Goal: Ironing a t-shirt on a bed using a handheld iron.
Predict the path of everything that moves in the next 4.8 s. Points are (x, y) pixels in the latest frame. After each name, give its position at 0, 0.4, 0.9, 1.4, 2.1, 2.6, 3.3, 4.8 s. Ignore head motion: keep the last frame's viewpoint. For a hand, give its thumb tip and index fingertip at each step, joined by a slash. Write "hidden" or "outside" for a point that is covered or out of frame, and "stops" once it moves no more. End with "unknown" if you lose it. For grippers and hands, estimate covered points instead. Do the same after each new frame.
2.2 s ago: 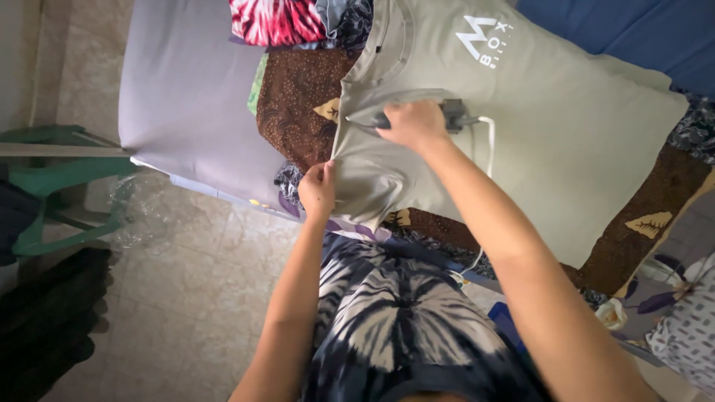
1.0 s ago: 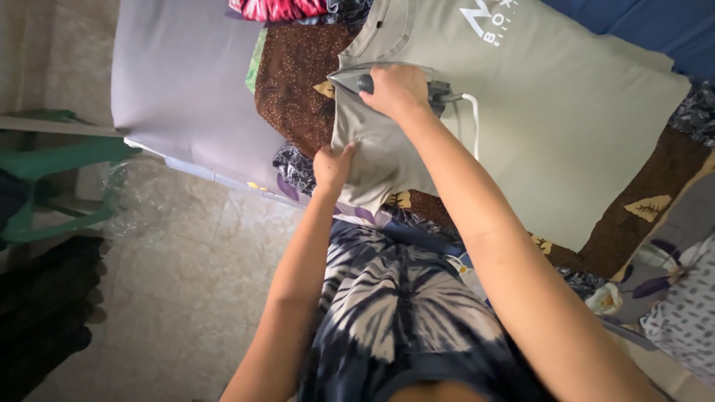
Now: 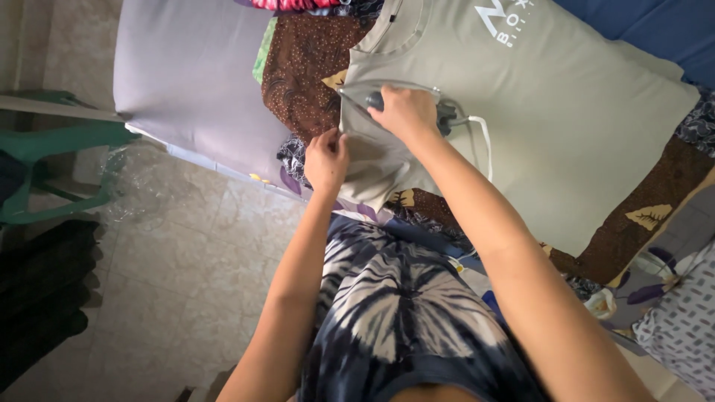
grey electric iron: (400, 107) (397, 99) (400, 108) (419, 109) (461, 182) (454, 168) (401, 105) (484, 206)
sage green printed t-shirt: (521, 106) (519, 104) (517, 105) (520, 112) (511, 109) (506, 107) (515, 119) (515, 119)
left hand: (344, 139)/(335, 134) (344, 128)/(338, 131) (334, 132)/(329, 139) (336, 145)/(332, 153) (338, 122)/(330, 131) (339, 114)/(330, 117) (339, 123)/(328, 102) (386, 118)/(361, 75)
right hand: (374, 109)/(392, 103) (371, 102)/(390, 95) (373, 113)/(390, 106) (392, 115)/(409, 108) (438, 191)/(458, 186) (432, 163)/(453, 167) (376, 102)/(394, 98) (462, 205)/(476, 204)

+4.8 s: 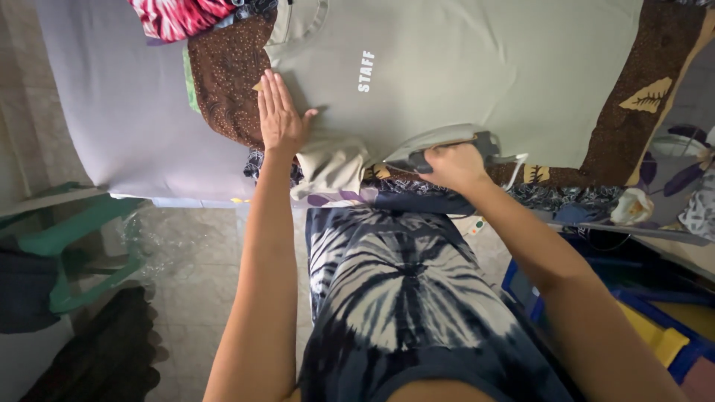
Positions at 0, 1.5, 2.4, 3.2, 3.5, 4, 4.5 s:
grey electric iron: (445, 154) (462, 152) (522, 149) (426, 153) (396, 130) (342, 83) (339, 92)
sage green printed t-shirt: (452, 61) (447, 84) (459, 84) (458, 77) (467, 75) (464, 51) (464, 47)
left hand: (318, 106)/(275, 75) (360, 168)/(364, 172) (365, 171)/(370, 178) (368, 172)/(371, 180) (371, 172)/(374, 180) (374, 171)/(379, 182) (375, 170)/(382, 181)
right hand: (423, 161)/(437, 155) (443, 150)/(464, 151) (499, 152)/(523, 152) (404, 162)/(421, 155) (372, 135)/(389, 127) (318, 86)/(333, 78) (319, 102)/(329, 94)

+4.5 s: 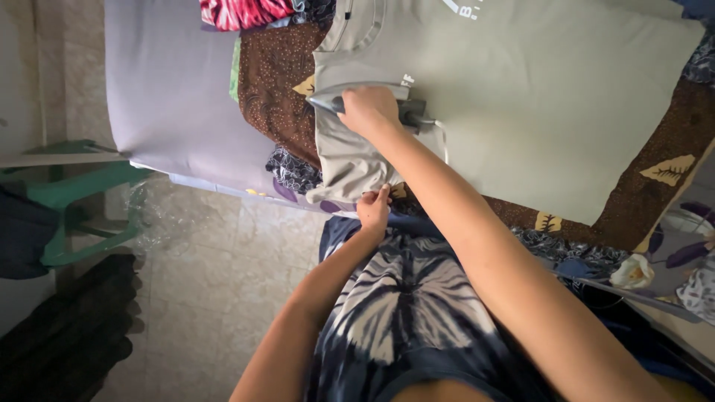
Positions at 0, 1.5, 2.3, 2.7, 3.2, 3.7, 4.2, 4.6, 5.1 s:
grey electric iron: (366, 105) (366, 105) (368, 129) (361, 125) (382, 138) (342, 130) (496, 119) (624, 153) (478, 198)
sage green printed t-shirt: (497, 89) (501, 96) (502, 109) (500, 113) (503, 114) (499, 114) (505, 119) (515, 116) (519, 109)
left hand: (384, 188)/(389, 200) (288, 77)/(290, 80) (331, 170)/(323, 172) (322, 172)/(318, 175) (317, 174)/(316, 177) (316, 174)/(315, 178) (318, 176)/(317, 180) (319, 175)/(318, 181) (324, 86)/(319, 94)
right hand: (345, 111)/(356, 105) (342, 101)/(359, 97) (345, 139)/(357, 127) (335, 135)/(348, 126) (359, 156)/(370, 145) (319, 141)/(332, 128) (482, 99)/(504, 110) (631, 125)/(649, 144) (451, 208)/(469, 201)

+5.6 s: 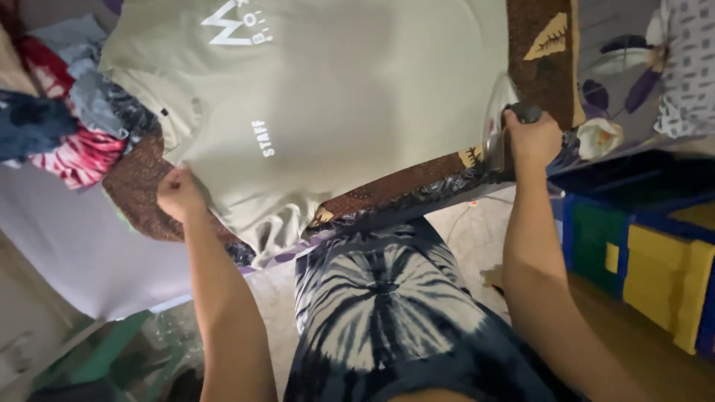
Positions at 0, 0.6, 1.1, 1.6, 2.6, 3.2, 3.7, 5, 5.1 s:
grey electric iron: (512, 128) (421, 130) (501, 23) (225, 90) (178, 182) (177, 176) (396, 140) outside outside
sage green printed t-shirt: (330, 78) (323, 84) (317, 82) (336, 78) (317, 83) (313, 79) (297, 82) (308, 35) (308, 25)
left hand: (181, 167)/(180, 171) (171, 170)/(170, 174) (172, 179)/(172, 177) (163, 168)/(166, 169) (182, 205)/(192, 211) (231, 227)/(236, 238) (235, 231)/(238, 239) outside outside
right hand: (504, 115)/(529, 124) (389, 145)/(400, 136) (481, 10)/(514, 6) (244, 90)/(261, 74) (214, 179)/(223, 165) (189, 184)/(193, 170) (385, 119)/(403, 123) (478, 4)/(500, 17) (473, 15)/(494, 25)

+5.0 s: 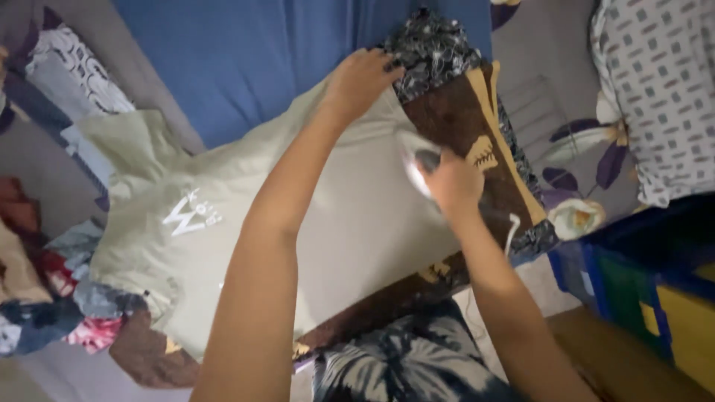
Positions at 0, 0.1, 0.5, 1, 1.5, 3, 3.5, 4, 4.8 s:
grey electric iron: (438, 174) (439, 174) (395, 147) (426, 131) (467, 189) (483, 191) stops
sage green printed t-shirt: (279, 218) (281, 203) (279, 187) (277, 207) (284, 205) hidden hidden (263, 304) (279, 232)
left hand: (378, 83)/(393, 70) (388, 71)/(397, 64) (388, 52)/(387, 52) (232, 159)/(214, 148) (240, 346)/(235, 358) unknown
right hand: (419, 161)/(444, 165) (418, 170)/(441, 171) (376, 154)/(385, 148) (410, 118)/(432, 117) (440, 184)/(475, 170) unknown

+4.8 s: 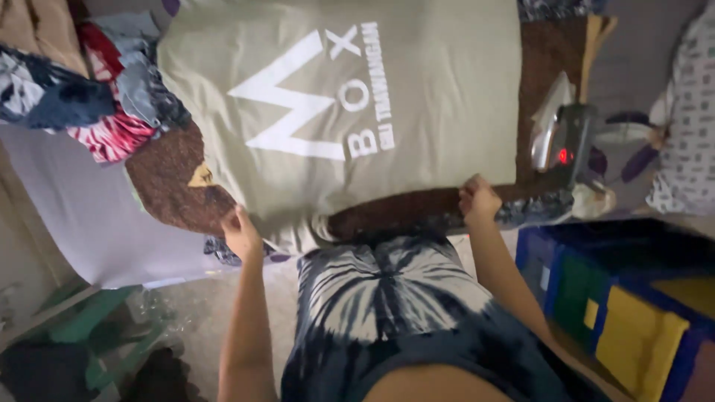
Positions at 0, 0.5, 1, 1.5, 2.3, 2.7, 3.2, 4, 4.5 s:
grey electric iron: (562, 132) (562, 132) (562, 132) (562, 132) (562, 132) (562, 132) (562, 132) (433, 149) (510, 67)
sage green printed t-shirt: (357, 100) (372, 115) (372, 101) (371, 111) (369, 118) (359, 117) (356, 118) (357, 99) (357, 99)
left hand: (240, 203)/(238, 212) (271, 229)/(261, 237) (232, 165)/(245, 179) (218, 171)/(217, 178) (244, 195)/(245, 201) (263, 209)/(248, 220) (324, 228)/(317, 216) (359, 178)/(318, 165) (360, 178)/(317, 163)
right hand: (477, 174)/(472, 182) (510, 175)/(510, 185) (506, 177)/(504, 183) (504, 177)/(505, 190) (519, 184)/(512, 191) (509, 176)/(505, 185) (509, 166)/(516, 174) (412, 139)/(432, 149) (508, 41)/(523, 52)

